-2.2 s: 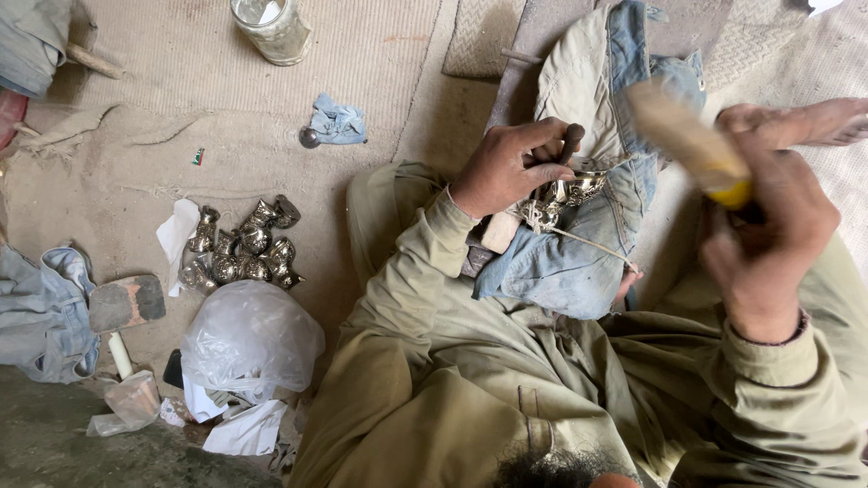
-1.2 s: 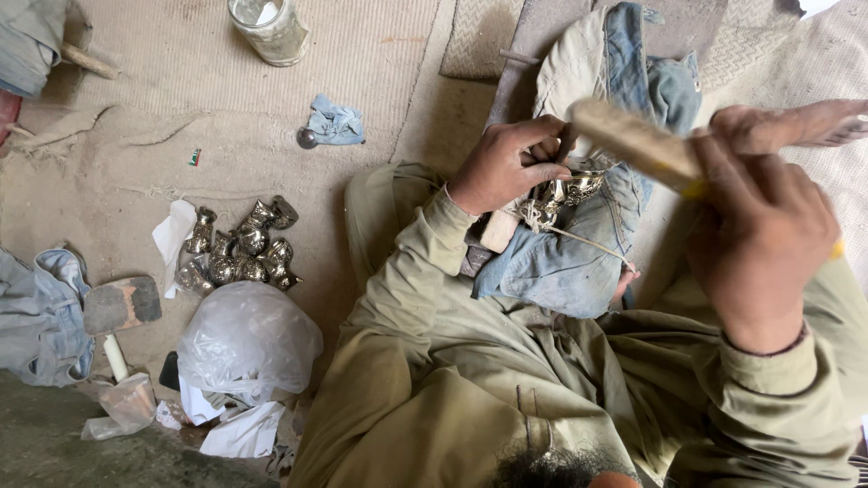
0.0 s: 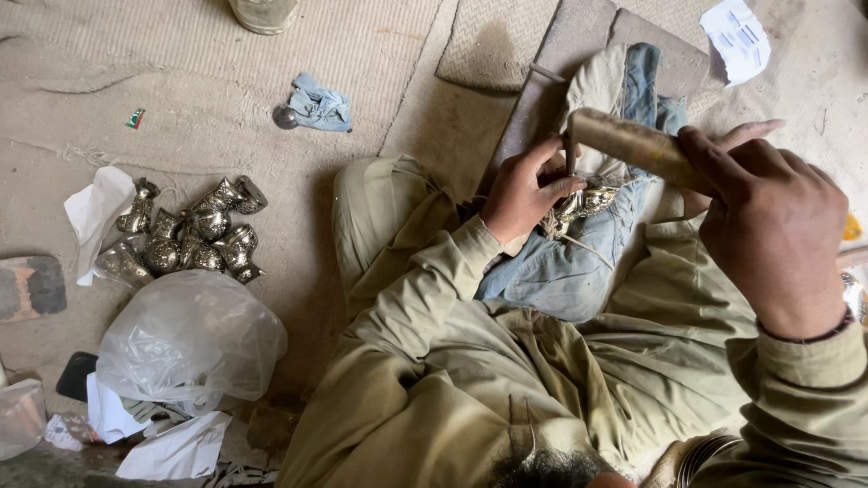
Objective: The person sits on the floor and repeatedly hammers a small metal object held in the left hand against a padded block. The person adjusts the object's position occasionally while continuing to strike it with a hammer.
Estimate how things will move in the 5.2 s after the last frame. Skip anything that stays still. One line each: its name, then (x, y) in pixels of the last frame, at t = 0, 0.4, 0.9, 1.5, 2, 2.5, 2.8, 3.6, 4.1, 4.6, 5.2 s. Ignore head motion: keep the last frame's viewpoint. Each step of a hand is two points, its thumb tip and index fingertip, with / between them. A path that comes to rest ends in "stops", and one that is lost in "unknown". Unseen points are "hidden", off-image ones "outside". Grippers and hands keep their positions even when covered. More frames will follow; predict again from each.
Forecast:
wooden mallet stick with yellow handle: (671, 159) (694, 136) (693, 154) (684, 158) (687, 161) (694, 145) (683, 155) (687, 162) (706, 190) (775, 178) (708, 191)
dark metal punch: (570, 155) (574, 154) (578, 155) (579, 155) (580, 152) (571, 154) (574, 155) (577, 155) (585, 165) stops
left hand: (583, 184)/(576, 151) (587, 186)/(576, 143) (590, 183)/(580, 144) (589, 182)/(578, 144) (588, 182)/(579, 141) (586, 185)/(571, 144) (586, 185)/(571, 142) (584, 186)/(574, 139) (589, 187)/(588, 151) (590, 191)/(596, 149) (590, 194)/(602, 149)
right hand: (709, 173)/(695, 149) (751, 146)/(737, 114) (718, 164)/(736, 139) (740, 177)/(728, 153) (731, 174)/(719, 149) (726, 158)/(732, 133) (706, 165)/(725, 136) (741, 178)/(722, 148) (733, 225)/(733, 186) (758, 211)/(784, 178) (745, 227)/(748, 183)

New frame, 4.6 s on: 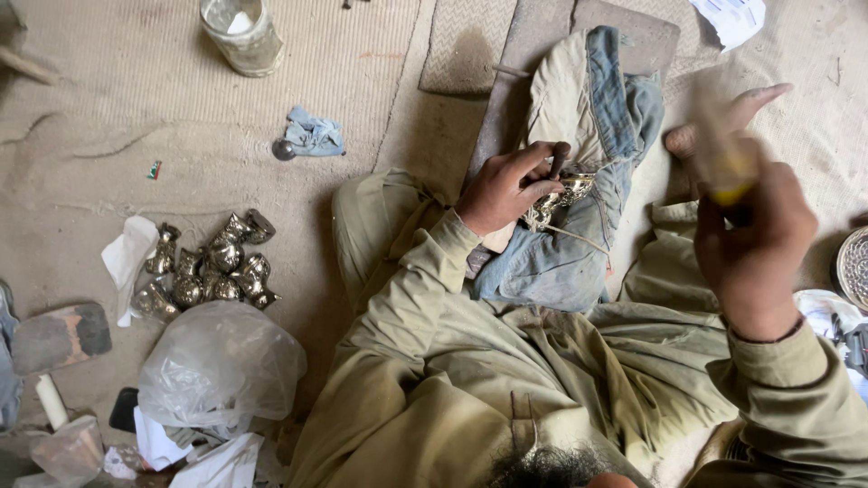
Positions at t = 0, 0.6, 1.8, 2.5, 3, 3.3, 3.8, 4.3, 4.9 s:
wooden mallet stick with yellow handle: (723, 152) (668, 173) (803, 218) (644, 208) (643, 143) (641, 165) (644, 150) (652, 178) (655, 167)
dark metal punch: (557, 161) (558, 162) (570, 175) (538, 167) (534, 162) (538, 162) (539, 152) (541, 164) (541, 156)
left hand: (562, 188)/(560, 147) (563, 190)/(565, 146) (559, 201)/(571, 165) (554, 187)/(541, 159) (552, 185)/(536, 154) (554, 185)/(542, 156) (554, 185)/(546, 160) (554, 189)/(555, 148) (551, 190)/(549, 155)
right hand: (715, 185)/(729, 151) (712, 203)/(703, 160) (731, 206)/(793, 170) (678, 236)/(667, 196) (684, 147)/(671, 109) (692, 184)/(656, 137) (693, 189)/(671, 126) (695, 215)/(671, 159) (698, 190)/(683, 150)

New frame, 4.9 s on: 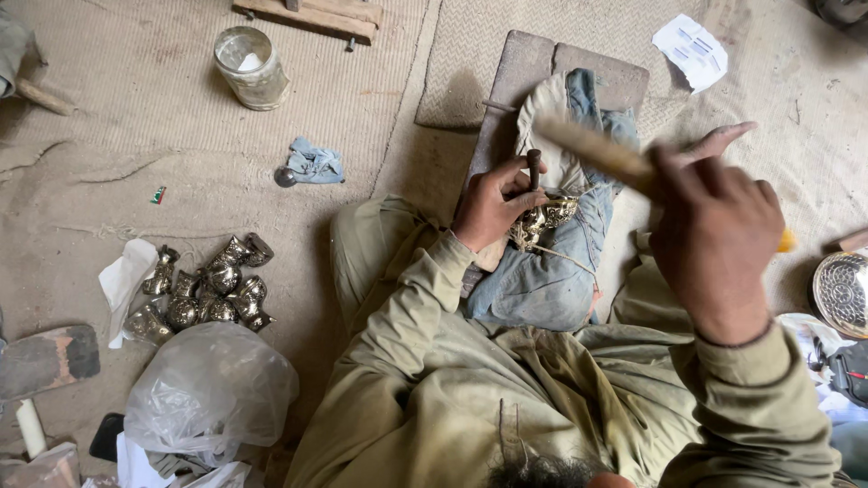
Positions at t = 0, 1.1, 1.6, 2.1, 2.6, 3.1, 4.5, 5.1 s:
wooden mallet stick with yellow handle: (635, 169) (694, 242) (641, 242) (638, 252) (635, 258) (617, 254) (686, 217) (662, 218)
dark metal punch: (534, 169) (566, 207) (560, 208) (558, 212) (558, 216) (552, 219) (599, 175) (599, 186)
left hand: (545, 199)/(542, 168) (553, 229)/(579, 192) (551, 230)/(579, 195) (549, 229)/(577, 199) (550, 229)/(577, 205) (541, 230)/(566, 209) (586, 199)/(612, 156) (586, 204)/(611, 168)
right hand: (675, 189)/(657, 153) (648, 255)/(665, 255) (643, 262)/(654, 250) (640, 272)/(646, 253) (641, 275)/(645, 258) (643, 278)/(646, 256) (677, 258)/(708, 223) (669, 251)/(678, 222)

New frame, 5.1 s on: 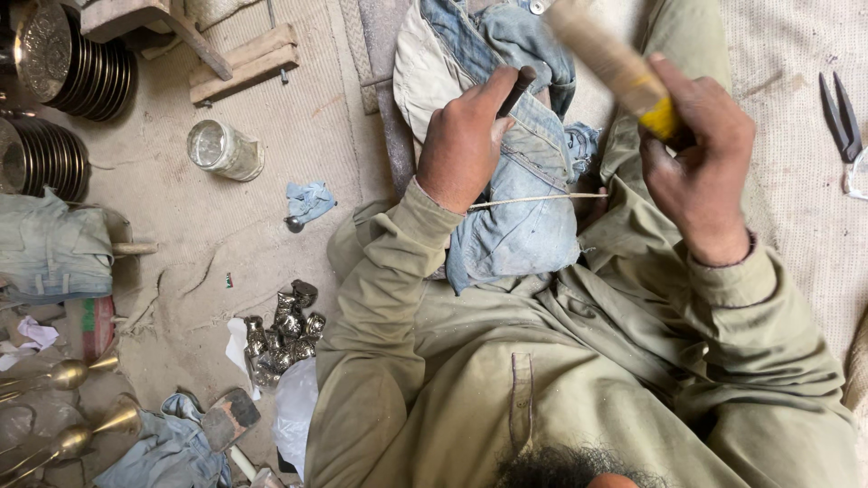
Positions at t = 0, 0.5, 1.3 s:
wooden mallet stick with yellow handle: (628, 79) (675, 63) (668, 66)

